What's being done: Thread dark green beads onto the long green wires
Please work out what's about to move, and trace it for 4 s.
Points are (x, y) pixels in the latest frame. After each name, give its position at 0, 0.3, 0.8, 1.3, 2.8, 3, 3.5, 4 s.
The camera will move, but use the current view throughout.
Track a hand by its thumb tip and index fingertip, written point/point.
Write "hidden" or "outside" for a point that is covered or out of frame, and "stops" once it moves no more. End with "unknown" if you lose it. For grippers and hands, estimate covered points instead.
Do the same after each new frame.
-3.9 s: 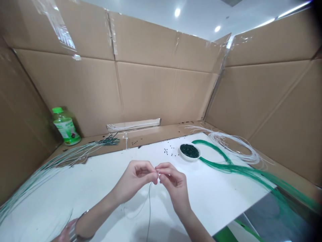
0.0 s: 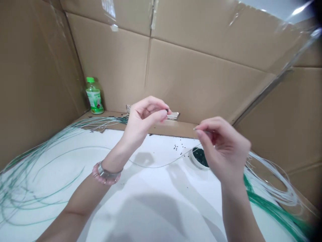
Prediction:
long thin green wire: (138, 165) (115, 158) (124, 150) (125, 150) (128, 149) (128, 149) (128, 152) (131, 151)
small dark green bead: (168, 110) (153, 107) (161, 114) (164, 116) (165, 114) (164, 114) (164, 113) (165, 117)
left hand: (168, 114)/(166, 113) (154, 110)/(152, 106) (163, 116)/(162, 113) (166, 118)/(166, 115) (167, 117)/(167, 116) (165, 116)/(167, 115) (165, 116)/(166, 116) (163, 120)/(166, 120)
right hand: (198, 133)/(198, 137) (168, 118)/(165, 120) (170, 124)/(169, 122) (171, 124)/(170, 120) (169, 118)/(167, 119) (169, 117)/(167, 118) (169, 121)/(168, 121) (170, 122)/(166, 123)

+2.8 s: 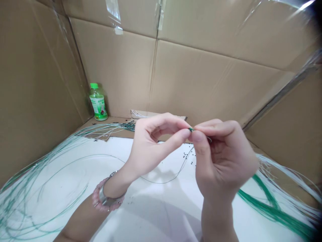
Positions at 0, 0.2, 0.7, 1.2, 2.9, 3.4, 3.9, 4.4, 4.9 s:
long thin green wire: (147, 180) (147, 180) (146, 183) (149, 178) (177, 194) (209, 193) (174, 199) (155, 204) (154, 203)
small dark green bead: (190, 130) (190, 130) (189, 129) (188, 133) hidden hidden hidden (210, 144) (206, 144)
small dark green bead: hidden hidden hidden hidden hidden hidden (193, 131) (187, 132) (188, 133)
left hand: (193, 134)/(195, 133) (190, 132)/(194, 133) (190, 132)/(194, 133) (185, 135)/(191, 138) unknown
right hand: (195, 134)/(197, 140) (195, 133)/(196, 137) (193, 137)/(197, 140) (193, 138)/(192, 141) (227, 130)/(226, 137) (242, 131)/(249, 139) (229, 132)/(235, 136) (193, 142)/(196, 142) (190, 143)/(193, 143)

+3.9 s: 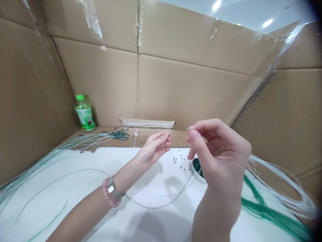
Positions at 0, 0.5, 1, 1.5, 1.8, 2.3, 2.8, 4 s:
long thin green wire: (133, 201) (113, 207) (114, 207) (113, 206) (113, 207) (111, 205) (109, 201) (111, 200)
small dark green bead: (170, 135) (149, 137) (150, 137) (150, 137) (150, 138) (151, 138) (149, 138) (154, 136)
left hand: (168, 133)/(170, 142) (147, 132)/(151, 141) (148, 132)/(151, 142) (149, 132)/(150, 143) (150, 133)/(149, 144) (150, 136)/(149, 140) (149, 137)/(151, 138) (154, 135)/(156, 137)
right hand: (189, 133)/(190, 137) (158, 146)/(155, 145) (157, 146)/(154, 146) (156, 145)/(153, 145) (157, 147)/(153, 147) (157, 148)/(153, 150) (156, 145)/(152, 151) (161, 142)/(153, 144)

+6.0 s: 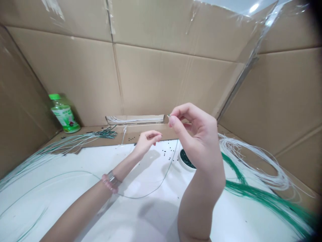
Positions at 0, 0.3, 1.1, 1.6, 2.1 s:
long thin green wire: (123, 196) (91, 204) (70, 205) (72, 205) (74, 205)
small dark green bead: hidden (131, 129) (115, 130) stops
left hand: (161, 130)/(161, 133) (131, 126)/(135, 128) (116, 129)/(120, 129) stops
right hand: (172, 118)/(171, 124) (138, 131)/(135, 135) (128, 136)/(120, 139) (130, 137)/(123, 137) (144, 130)/(139, 128)

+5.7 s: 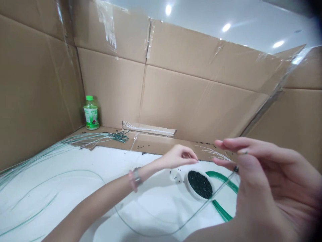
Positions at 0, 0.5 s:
long thin green wire: (121, 218) (85, 213)
left hand: (202, 163)/(198, 163) (146, 152)/(151, 153)
right hand: (236, 150)/(244, 157) (164, 160)/(158, 164)

